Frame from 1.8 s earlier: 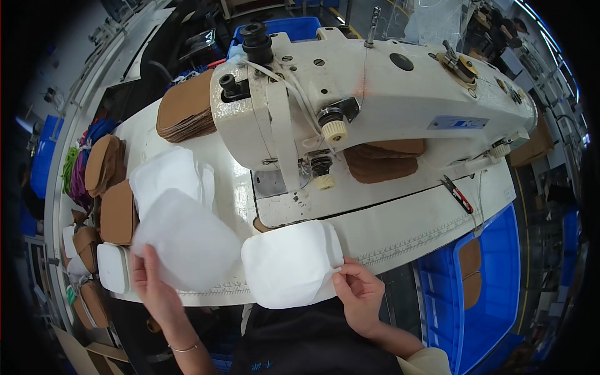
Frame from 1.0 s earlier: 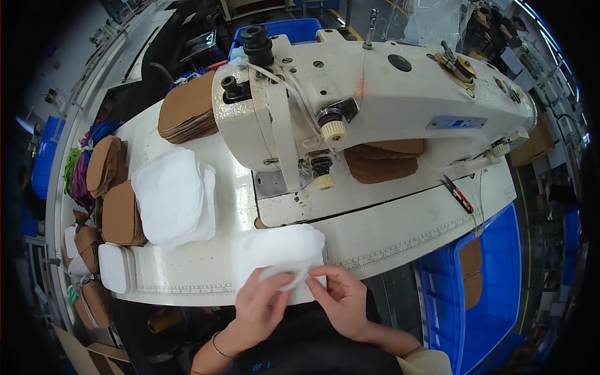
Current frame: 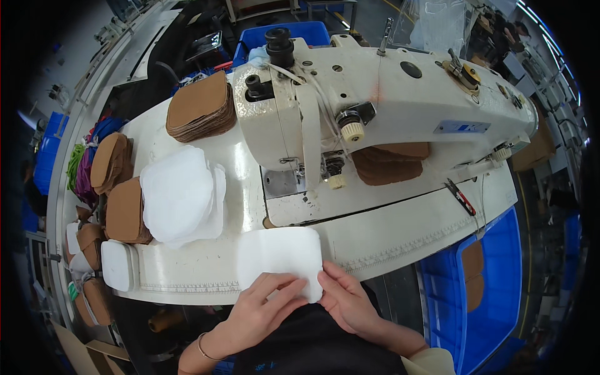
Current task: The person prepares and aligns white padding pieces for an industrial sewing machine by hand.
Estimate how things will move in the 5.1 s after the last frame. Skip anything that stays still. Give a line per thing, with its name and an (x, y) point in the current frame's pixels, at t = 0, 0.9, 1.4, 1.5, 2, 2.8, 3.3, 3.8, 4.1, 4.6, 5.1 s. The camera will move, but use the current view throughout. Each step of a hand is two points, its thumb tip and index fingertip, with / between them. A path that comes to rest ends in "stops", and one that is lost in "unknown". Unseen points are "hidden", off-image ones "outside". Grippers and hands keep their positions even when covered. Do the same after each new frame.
stack of white padding pieces: (279, 264) (288, 268) (304, 254) (306, 256) (312, 262) (284, 265) (285, 265) (286, 265) (300, 266) (289, 267) (287, 267)
white padding sheet: hidden (285, 265) (221, 234) (221, 234) (223, 235) (281, 258) (283, 258) (285, 260) (188, 225) (287, 259) (286, 260)
left hand: (298, 301)/(301, 285) (309, 298)/(305, 275) (127, 249)/(113, 230) (182, 246)/(164, 220) (203, 251)/(199, 237) (295, 296)/(305, 277) (294, 291)/(295, 284) (304, 298)/(301, 276) (148, 235)/(145, 228) (303, 297)/(305, 287) (304, 298)/(300, 291)
right hand: (324, 271)/(304, 262) (317, 289)/(307, 269) (332, 279)/(320, 264) (332, 281)/(321, 266) (344, 285)/(333, 269) (319, 289)/(306, 271) (320, 295)/(308, 271) (313, 287)/(302, 275) (332, 282)/(322, 271) (324, 282)/(306, 277) (329, 285)/(305, 275)

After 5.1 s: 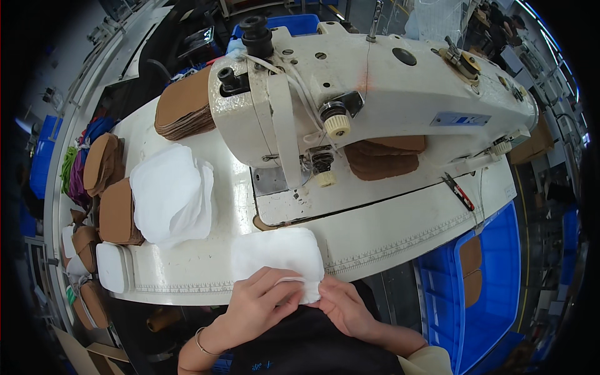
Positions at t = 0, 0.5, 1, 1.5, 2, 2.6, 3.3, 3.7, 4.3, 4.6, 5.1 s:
stack of white padding pieces: (278, 265) (278, 267) (278, 264) (301, 263) (277, 262) (277, 269) (296, 266) (278, 266) (276, 268) (284, 271) (292, 268)
white padding sheet: (277, 259) (274, 261) (275, 261) (72, 197) (165, 193) stops
white padding sheet: hidden hidden hidden hidden hidden (274, 266) (142, 245) (273, 262) (274, 263) (280, 269) (191, 237)
left hand: (297, 297)/(292, 289) (285, 289)/(283, 283) (293, 297)/(287, 281) (69, 193)/(36, 183) (263, 288)/(268, 274) (281, 289)/(279, 282) (137, 270)/(135, 246) (293, 300)/(297, 289) (293, 298)/(296, 290) (271, 281)/(265, 267) (160, 241)/(151, 229)
right hand: (322, 283)/(298, 273) (306, 298)/(296, 276) (309, 292)/(297, 273) (335, 283)/(323, 265) (310, 288)/(297, 266) (307, 295)/(296, 271) (329, 276)/(314, 270) (326, 274)/(295, 270) (309, 297)/(291, 278) (311, 297)/(297, 281) (325, 289)/(309, 275)

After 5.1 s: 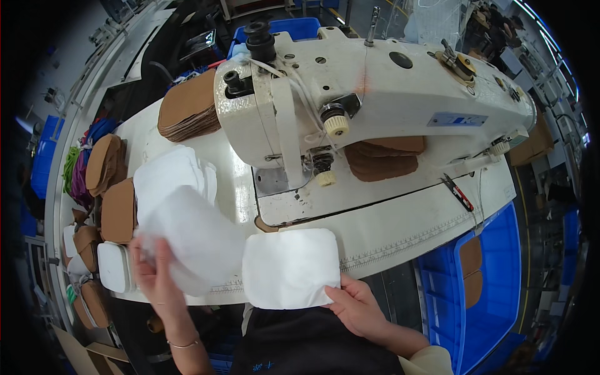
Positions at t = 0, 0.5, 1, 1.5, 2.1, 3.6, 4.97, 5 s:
stack of white padding pieces: (291, 269) (281, 268) (282, 268) (314, 265) (276, 264) (287, 268) (278, 269) (277, 269)
white padding sheet: (191, 237) (279, 261) (281, 262) (83, 206) (167, 195) stops
white padding sheet: hidden hidden hidden hidden hidden (185, 243) (276, 262) (275, 262)
left hand: (161, 242)/(152, 230) (299, 295)/(302, 285) (294, 295)/(298, 284) (56, 225)/(45, 213) (270, 295)/(274, 278) (187, 270)/(185, 253) (290, 298)/(291, 282) (298, 301)/(297, 287)
right hand: (324, 290)/(308, 275) (313, 293)/(298, 275) (308, 287)/(294, 276) (345, 274)/(333, 262) (313, 277)/(294, 269) (320, 291)/(307, 275) (315, 281)/(295, 272) (314, 281)/(293, 273)

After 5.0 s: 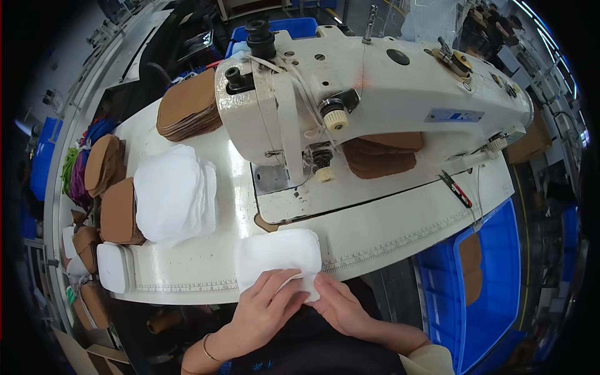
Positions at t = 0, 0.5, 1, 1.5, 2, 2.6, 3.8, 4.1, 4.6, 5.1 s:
stack of white padding pieces: (279, 266) (279, 268) (281, 270) (282, 270) (285, 272) (292, 271) (293, 269) (302, 270) (282, 264) (276, 267)
white padding sheet: (277, 260) (278, 259) (280, 261) (281, 261) (283, 268) (185, 225) (196, 235) (71, 191) (166, 190) (166, 190)
left hand: (300, 298)/(300, 284) (295, 295)/(293, 285) (292, 296)/(291, 291) (290, 297)/(294, 287) (280, 288)/(282, 284) (147, 228)/(144, 221) (180, 247)/(169, 232) (73, 206)/(57, 187) (280, 296)/(284, 280) (291, 294)/(294, 289)
right hand: (317, 279)/(295, 271) (319, 283)/(294, 269) (308, 298)/(293, 275) (305, 296)/(297, 269) (313, 297)/(301, 278) (323, 293)/(311, 276) (320, 282)/(310, 276) (324, 286)/(316, 271) (319, 273)/(299, 263) (306, 295)/(294, 272)

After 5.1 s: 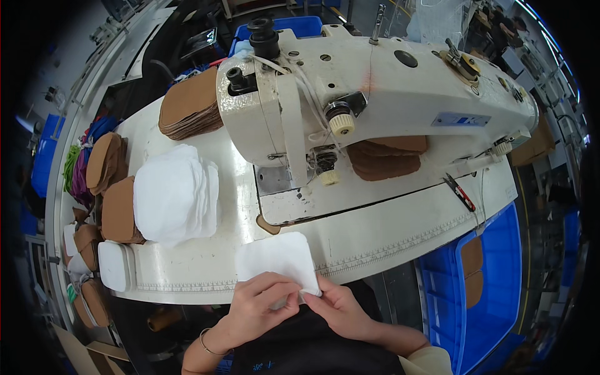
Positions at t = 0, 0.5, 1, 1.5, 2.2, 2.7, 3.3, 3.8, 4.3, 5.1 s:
stack of white padding pieces: (277, 268) (279, 267) (298, 264) (281, 266) (282, 265) (296, 266) (284, 265) (277, 267) (280, 268) (300, 267)
white padding sheet: hidden (276, 265) (141, 218) (278, 262) (279, 264) (143, 234) (287, 265) (275, 262) (278, 267) (160, 192)
left hand: (292, 295)/(295, 291) (298, 303)/(296, 273) (107, 237)/(96, 228) (300, 299)/(303, 288) (291, 298)/(287, 281) (107, 239)/(95, 226) (257, 279)/(262, 274) (293, 297)/(297, 287) (304, 300)/(295, 276) (150, 206)/(155, 186)
right hand: (307, 297)/(295, 273) (311, 293)/(296, 274) (326, 281)/(313, 270) (322, 280)/(299, 271) (308, 289)/(296, 272) (331, 279)/(315, 268) (319, 278)/(297, 272) (315, 291)/(293, 276) (310, 290)/(298, 278) (333, 282)/(317, 271)

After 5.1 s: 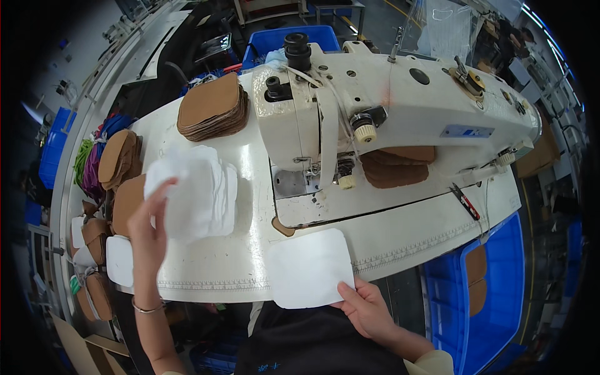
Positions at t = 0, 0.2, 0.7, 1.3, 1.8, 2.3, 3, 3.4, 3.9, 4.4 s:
stack of white padding pieces: (310, 269) (302, 268) (282, 266) (279, 268) (284, 274) (307, 269) (288, 269) (287, 272) (287, 271) (300, 272)
white padding sheet: hidden hidden hidden (277, 266) (283, 272) (150, 223) (288, 262) (284, 268) (286, 267) (195, 242)
left hand: (164, 204)/(169, 185) (204, 236)/(203, 213) (303, 296)/(306, 282) (291, 290)/(291, 283) (305, 298)/(305, 280) (111, 245)/(118, 233) (301, 296)/(301, 287) (290, 291)/(291, 283) (300, 296)/(299, 283) (198, 269)/(191, 261)
right hand: (342, 284)/(326, 274) (336, 280)/(317, 272) (327, 285)/(302, 272) (319, 290)/(304, 274) (311, 289)/(299, 294) (339, 281)/(321, 275) (317, 296)/(302, 281) (325, 292)/(309, 278) (312, 285)/(300, 286) (328, 290)/(313, 288)

